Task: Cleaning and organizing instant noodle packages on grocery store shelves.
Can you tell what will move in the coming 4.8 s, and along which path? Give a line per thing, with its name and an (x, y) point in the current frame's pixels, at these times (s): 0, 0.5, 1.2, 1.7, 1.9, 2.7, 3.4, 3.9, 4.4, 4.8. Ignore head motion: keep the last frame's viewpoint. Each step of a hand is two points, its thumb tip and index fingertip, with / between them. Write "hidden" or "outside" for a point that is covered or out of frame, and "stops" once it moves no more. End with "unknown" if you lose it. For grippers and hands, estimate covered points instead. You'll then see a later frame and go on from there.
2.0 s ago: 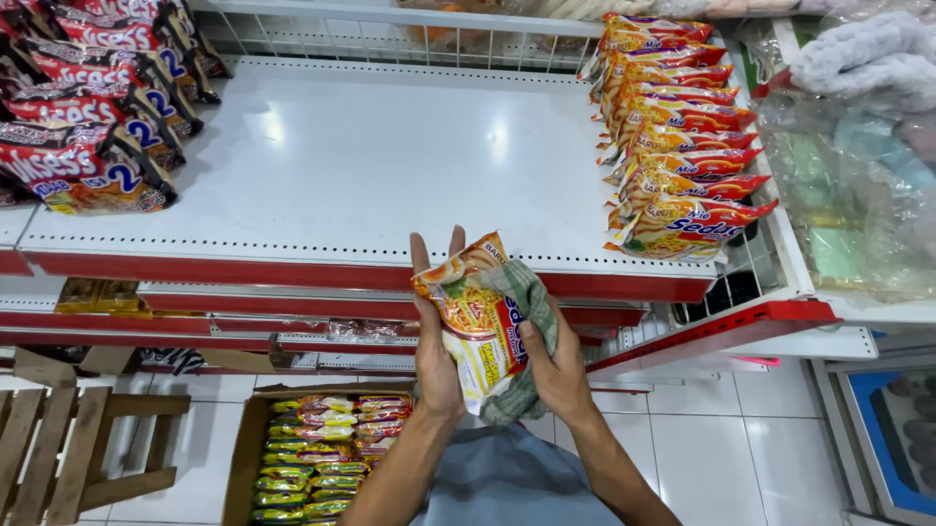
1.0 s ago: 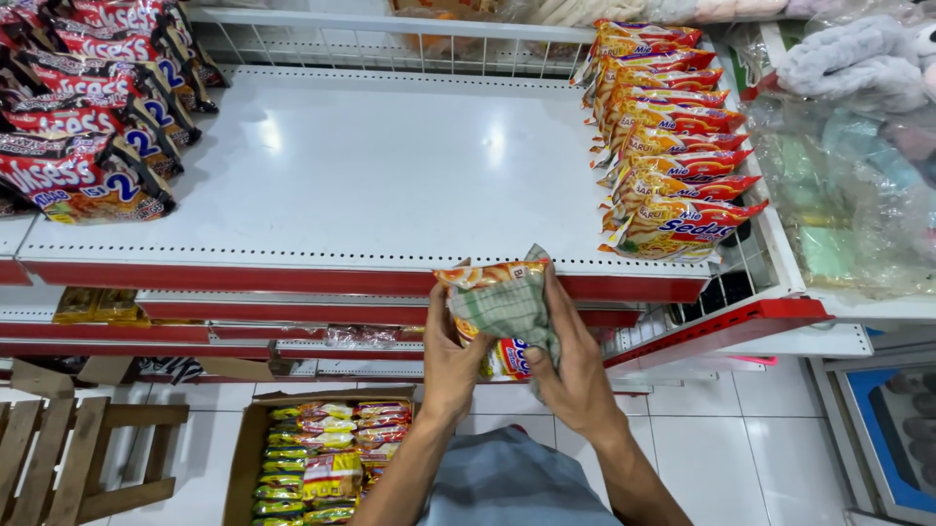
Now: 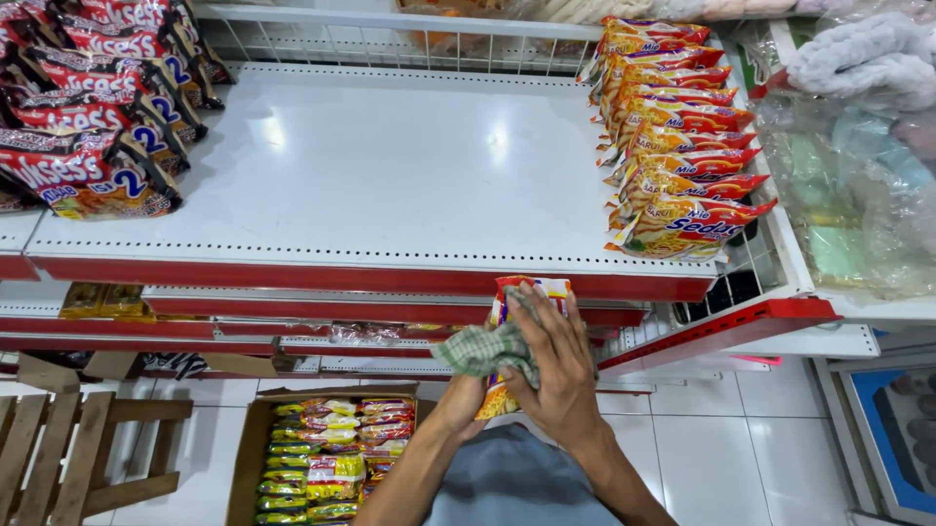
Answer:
orange Mie Sedaap noodle packet: (519, 343) (510, 355) (504, 333) (504, 328) (504, 329) (494, 321) (500, 323) (477, 311) (543, 300) (523, 307)
green checked cloth: (490, 348) (483, 334) (471, 370) (480, 379) (483, 345) (483, 383) (514, 362) (519, 367) (554, 376) (551, 402)
left hand: (484, 337)/(522, 329) (487, 342)/(510, 325) (453, 311)/(487, 276) (459, 296)/(505, 284) (469, 307)/(516, 313) (448, 305)/(503, 298) (451, 311)/(501, 295) (421, 288)/(445, 245) (488, 292)/(459, 238) (460, 277)/(491, 287)
right hand: (491, 369)/(510, 305) (513, 337)/(518, 289) (477, 394)/(470, 366) (466, 405)/(460, 375) (484, 371)/(479, 343) (486, 395)/(471, 382) (500, 380)/(479, 358) (513, 374)/(528, 320) (585, 332)/(597, 305) (584, 325)/(576, 298)

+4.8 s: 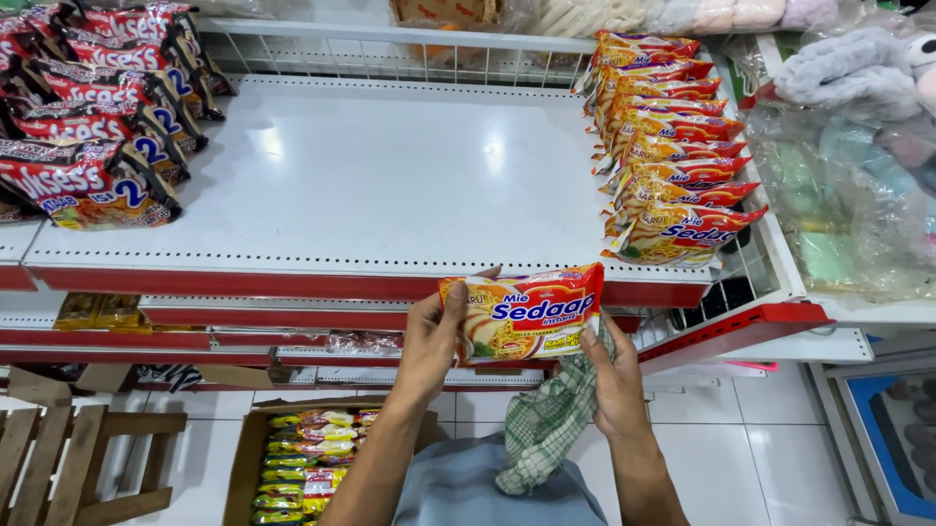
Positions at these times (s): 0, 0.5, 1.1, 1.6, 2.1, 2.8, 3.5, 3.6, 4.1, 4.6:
orange Mie Sedaap noodle packet: (524, 314) (530, 312) (522, 315) (521, 253) (537, 81) (545, 56) (547, 61) (545, 60) (543, 78) (543, 78)
green checked cloth: (553, 409) (559, 394) (646, 342) (657, 354) (645, 419) (658, 439) (641, 420) (627, 414) (556, 415) (524, 463)
left hand: (461, 285)/(491, 295) (534, 342)/(521, 265) (531, 337)/(522, 287) (525, 273)/(518, 224) (538, 93)/(533, 59) (542, 67)/(549, 21) (540, 40)/outside (522, 50)/(509, 20) (314, 393)/(326, 386) (354, 500)/(345, 508)
right hand: (584, 332)/(576, 305) (586, 329)/(584, 300) (654, 315)/(667, 285) (686, 320)/(702, 303) (671, 376)/(679, 361) (674, 409)/(683, 399) (650, 385)/(655, 374) (633, 377)/(638, 366) (544, 383)/(545, 387) (505, 444)/(514, 438)

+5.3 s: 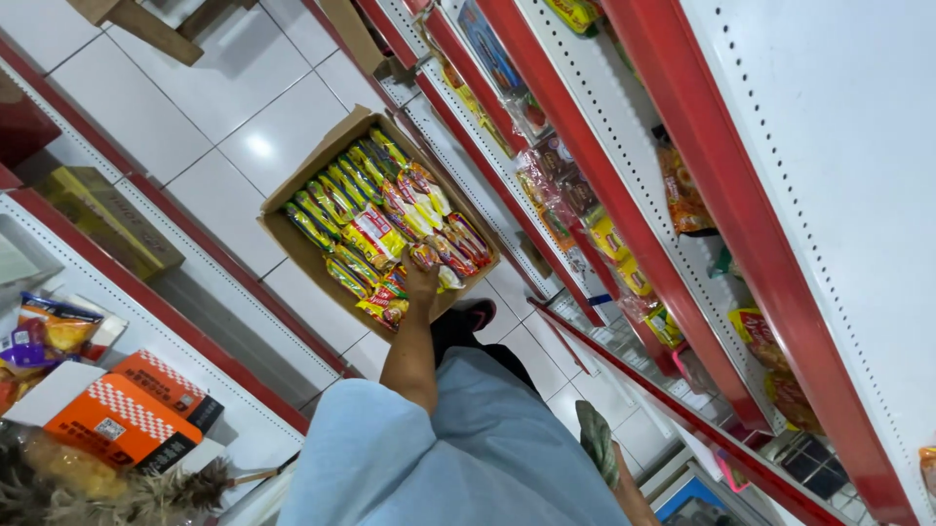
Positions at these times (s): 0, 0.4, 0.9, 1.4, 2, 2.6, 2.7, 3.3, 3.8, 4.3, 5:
green checked cloth: (597, 441) (604, 445) (631, 402) (786, 454) outside outside outside outside outside outside outside
orange Mie Sedaap noodle packet: (427, 263) (424, 272) (485, 265) (775, 360) (879, 474) (888, 465) (901, 474) (902, 456) (912, 495) (933, 494) (894, 522)
left hand: (440, 260)/(400, 242) (416, 269)/(410, 256) (469, 270)/(463, 268) (737, 368)/(741, 311) (833, 394)/(830, 417) (880, 409)/(884, 424) (895, 417)/(896, 429) (898, 400)/(917, 410) (909, 421)/(918, 442) (903, 418)/outside (930, 505)/(923, 481)
right hand: (627, 452)/(614, 437) (600, 464)/(607, 444) (627, 402)/(674, 366) (802, 414)/(796, 410) outside outside/(868, 518) outside (872, 524)/(863, 524) outside outside outside

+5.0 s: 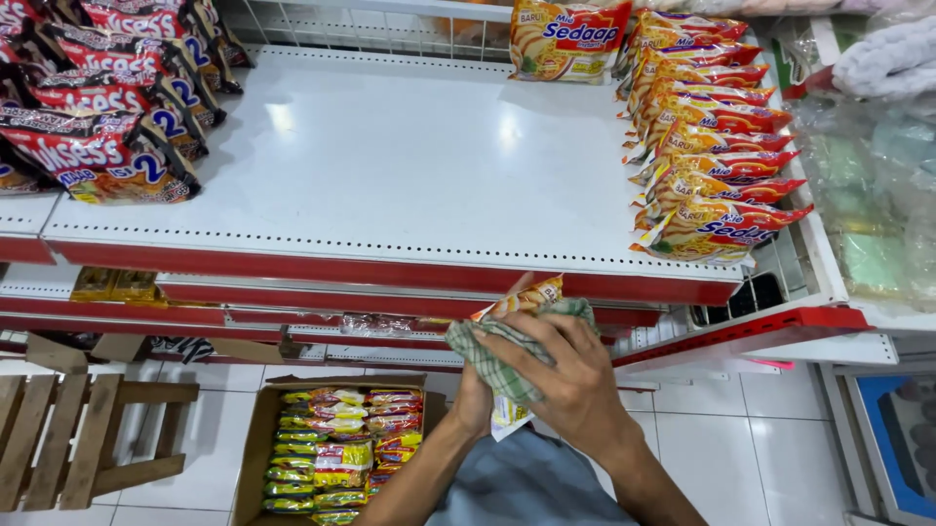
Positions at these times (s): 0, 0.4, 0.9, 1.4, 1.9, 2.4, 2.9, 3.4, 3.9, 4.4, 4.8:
green checked cloth: (512, 345) (513, 332) (510, 344) (597, 294) (501, 349) (500, 346) (552, 330) (557, 316) (516, 316) (501, 303) (477, 314)
orange Mie Sedaap noodle packet: (515, 351) (503, 376) (504, 366) (510, 370) (503, 353) (503, 352) (509, 363) (513, 356) (510, 343) (504, 316) (487, 285)
left hand: (476, 335)/(529, 311) (477, 329)/(518, 294) (477, 342)/(512, 326) (467, 328)/(526, 327) (474, 329)/(510, 315) (480, 330)/(512, 319) (482, 328)/(529, 325) (480, 316)/(530, 305) (492, 319)/(523, 304) (490, 300)/(512, 261) (434, 270)/(484, 240)
right hand: (503, 369)/(493, 326) (504, 358)/(488, 326) (471, 394)/(473, 328) (602, 311)/(604, 281) (482, 398)/(501, 319) (477, 392)/(497, 325) (529, 355)/(554, 314) (536, 341)/(561, 298) (496, 346)/(515, 285) (480, 333)/(500, 276) (467, 349)/(479, 295)

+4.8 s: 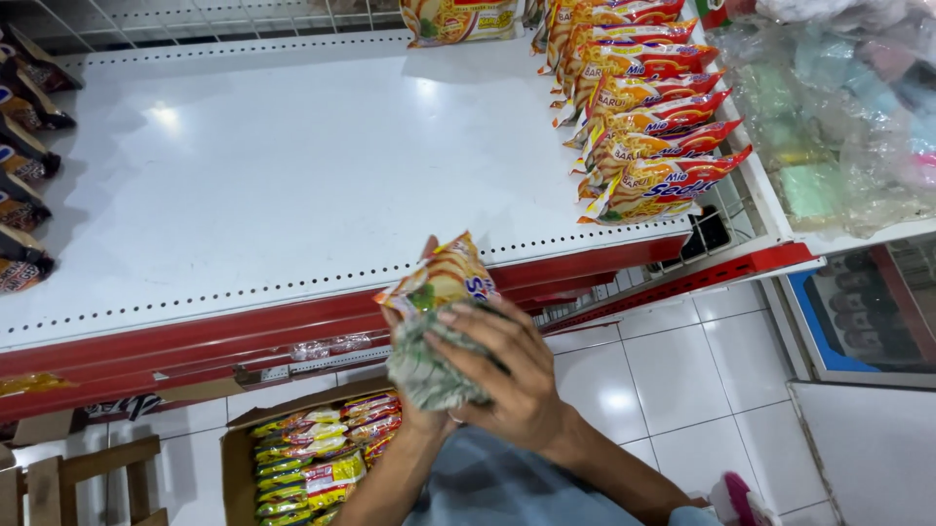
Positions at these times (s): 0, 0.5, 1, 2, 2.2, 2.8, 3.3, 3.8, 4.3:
green checked cloth: (436, 362) (478, 328) (502, 309) (590, 320) (613, 318) (586, 281) (543, 283) (581, 268) (516, 223)
orange Mie Sedaap noodle packet: (442, 314) (479, 325) (490, 326) (516, 331) (539, 331) (552, 320) (510, 311) (510, 260) (450, 214)
left hand: (376, 314)/(426, 261) (431, 316)/(467, 286) (472, 333)/(487, 274) (505, 338)/(511, 278) (538, 321)/(527, 258) (580, 348)/(528, 262) (538, 330)/(507, 259) (542, 275)/(536, 233) (458, 219)/(467, 197)
right hand: (434, 406)/(434, 339) (470, 367)/(473, 301) (488, 341)/(509, 275) (581, 334)/(565, 276) (599, 333)/(585, 269) (579, 301)/(589, 251) (553, 310)/(546, 274) (611, 327)/(626, 263) (654, 359)/(635, 360)

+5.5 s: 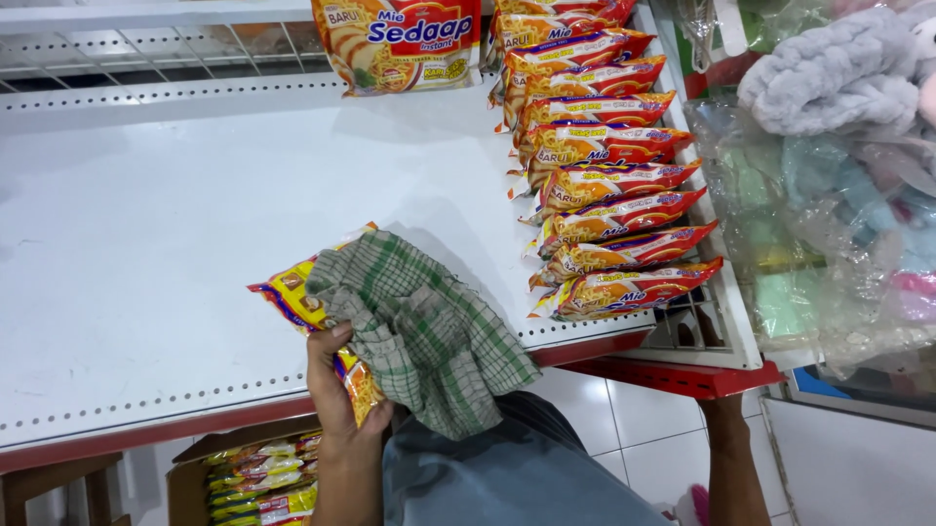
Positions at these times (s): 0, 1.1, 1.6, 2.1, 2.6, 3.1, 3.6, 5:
green checked cloth: (421, 329) (425, 330) (427, 329) (424, 330) (428, 331) (433, 329) (436, 329) (478, 345)
orange Mie Sedaap noodle packet: (325, 311) (330, 311) (332, 311) (329, 310) (334, 311) (338, 307) (340, 306) (405, 329)
left hand: (342, 327)/(358, 291) (346, 326)/(362, 292) (350, 328)/(365, 292) (348, 328)/(367, 294) (352, 330)/(370, 298) (356, 331)/(372, 295) (357, 326)/(373, 297) (427, 363)/(439, 316)
right hand: (682, 350)/(695, 325) (662, 347)/(671, 324) (655, 347)/(661, 325) (673, 355)/(676, 333) (672, 356)/(675, 335) (678, 361)/(681, 342) (671, 351)/(675, 335) (558, 485)/(576, 420)

